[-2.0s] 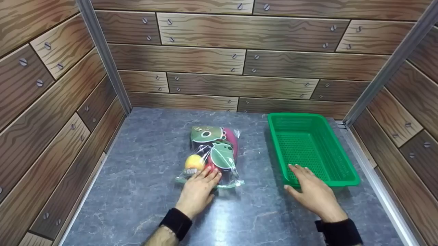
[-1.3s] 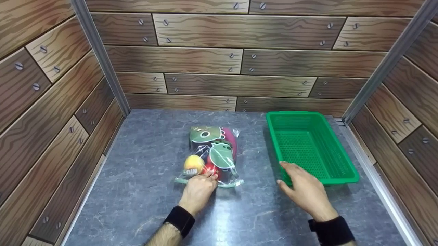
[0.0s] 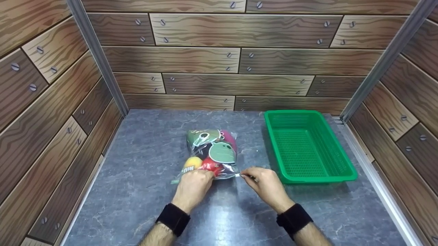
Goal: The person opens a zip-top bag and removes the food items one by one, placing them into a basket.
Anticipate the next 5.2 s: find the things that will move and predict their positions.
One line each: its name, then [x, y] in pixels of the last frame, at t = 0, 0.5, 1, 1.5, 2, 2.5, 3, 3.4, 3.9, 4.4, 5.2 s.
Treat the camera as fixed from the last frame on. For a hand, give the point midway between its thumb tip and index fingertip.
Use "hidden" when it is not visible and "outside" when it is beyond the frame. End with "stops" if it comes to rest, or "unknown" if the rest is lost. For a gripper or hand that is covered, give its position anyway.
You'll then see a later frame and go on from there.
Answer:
clear printed zip-top bag: [212, 154] [211, 155] [211, 156] [213, 155] [216, 154] [218, 155] [219, 154] [218, 157] [218, 159] stops
red bell pepper: [211, 167] [211, 167] [211, 167] [213, 163] [217, 166] [221, 164] [222, 164] [223, 171] [227, 177] stops
dark purple eggplant: [203, 151] [203, 151] [203, 151] [204, 153] [207, 152] [211, 150] [212, 150] [211, 153] stops
yellow-orange peach: [193, 165] [193, 165] [193, 165] [195, 167] [199, 165] [202, 167] [202, 166] [204, 172] [212, 175] stops
left hand: [218, 180] [236, 179] [238, 177] [229, 176] [217, 175] [202, 169] [195, 169] [198, 178] [215, 188] [215, 180] [219, 171]
right hand: [248, 177] [244, 178] [246, 178] [251, 174] [256, 172] [263, 168] [265, 168] [263, 172] [262, 172] [262, 173] [258, 182]

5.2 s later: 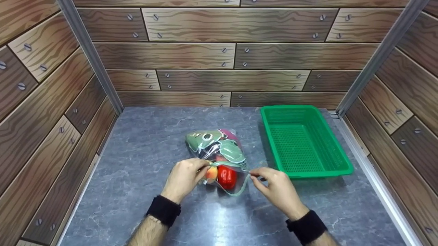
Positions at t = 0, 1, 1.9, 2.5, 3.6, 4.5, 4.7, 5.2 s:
red bell pepper: [227, 177] [227, 175] [228, 175] [234, 168] [283, 143] [290, 159] stops
left hand: [216, 168] [217, 170] [216, 170] [215, 168] [214, 168] [216, 170] [220, 171] [232, 170]
right hand: [256, 178] [237, 173] [235, 178] [242, 170] [290, 145] [295, 161] stops

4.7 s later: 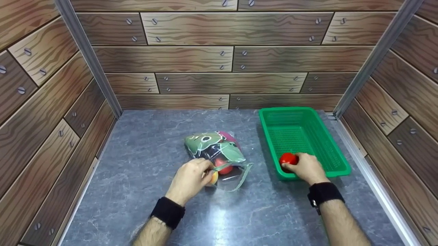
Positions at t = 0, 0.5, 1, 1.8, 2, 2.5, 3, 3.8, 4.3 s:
clear printed zip-top bag: [217, 157] [218, 156] [219, 158] [208, 161] [208, 163] [210, 165] [212, 167] [214, 168] [216, 165]
dark purple eggplant: [210, 152] [210, 152] [207, 152] [202, 153] [206, 154] [210, 157] [211, 163] [214, 168] [217, 167]
yellow-orange peach: [213, 177] [213, 177] [213, 177] [191, 165] [193, 167] [195, 170] [197, 181] [200, 183] [204, 180]
left hand: [219, 173] [231, 172] [227, 162] [203, 141] [205, 141] [208, 144] [211, 147] [214, 147] [217, 145]
right hand: [294, 164] [294, 164] [295, 155] [283, 153] [273, 154] [235, 176] [233, 170] [248, 158] [248, 158]

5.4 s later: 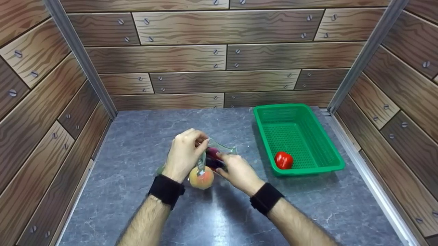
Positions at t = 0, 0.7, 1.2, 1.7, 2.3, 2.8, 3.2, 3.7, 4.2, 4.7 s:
dark purple eggplant: [214, 163] [211, 161] [212, 158] [214, 154] [225, 151] [233, 144] [239, 139] [245, 135] [256, 133] [271, 132]
left hand: [215, 143] [209, 144] [207, 143] [206, 142] [207, 142] [206, 142] [205, 142] [206, 140] stops
right hand: [223, 164] [225, 168] [228, 164] [235, 160] [247, 153] [258, 147] [266, 142] [272, 140] [282, 137] [296, 137]

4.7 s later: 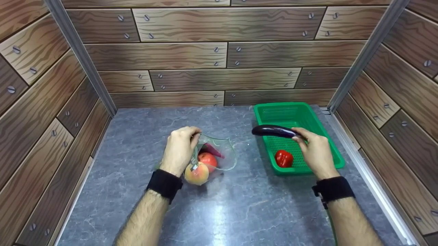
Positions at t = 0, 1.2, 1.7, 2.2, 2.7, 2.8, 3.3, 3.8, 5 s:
dark purple eggplant: [275, 131] [286, 142] [285, 146] [283, 148] stops
right hand: [296, 135] [305, 146] [304, 154] [300, 151] [289, 143] [287, 143] [273, 143] [256, 149] [221, 161]

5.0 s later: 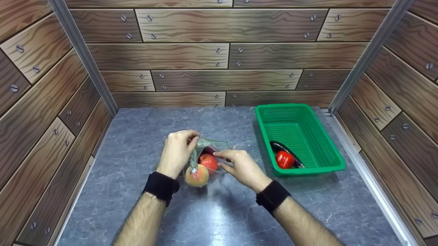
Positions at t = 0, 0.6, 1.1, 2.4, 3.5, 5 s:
yellow-orange peach: [196, 176] [196, 176] [196, 176] [200, 179] stops
left hand: [206, 139] [206, 140] [206, 142] [204, 147] [206, 150] [206, 151]
right hand: [222, 162] [213, 165] [207, 169] [210, 179] [215, 181] [211, 182]

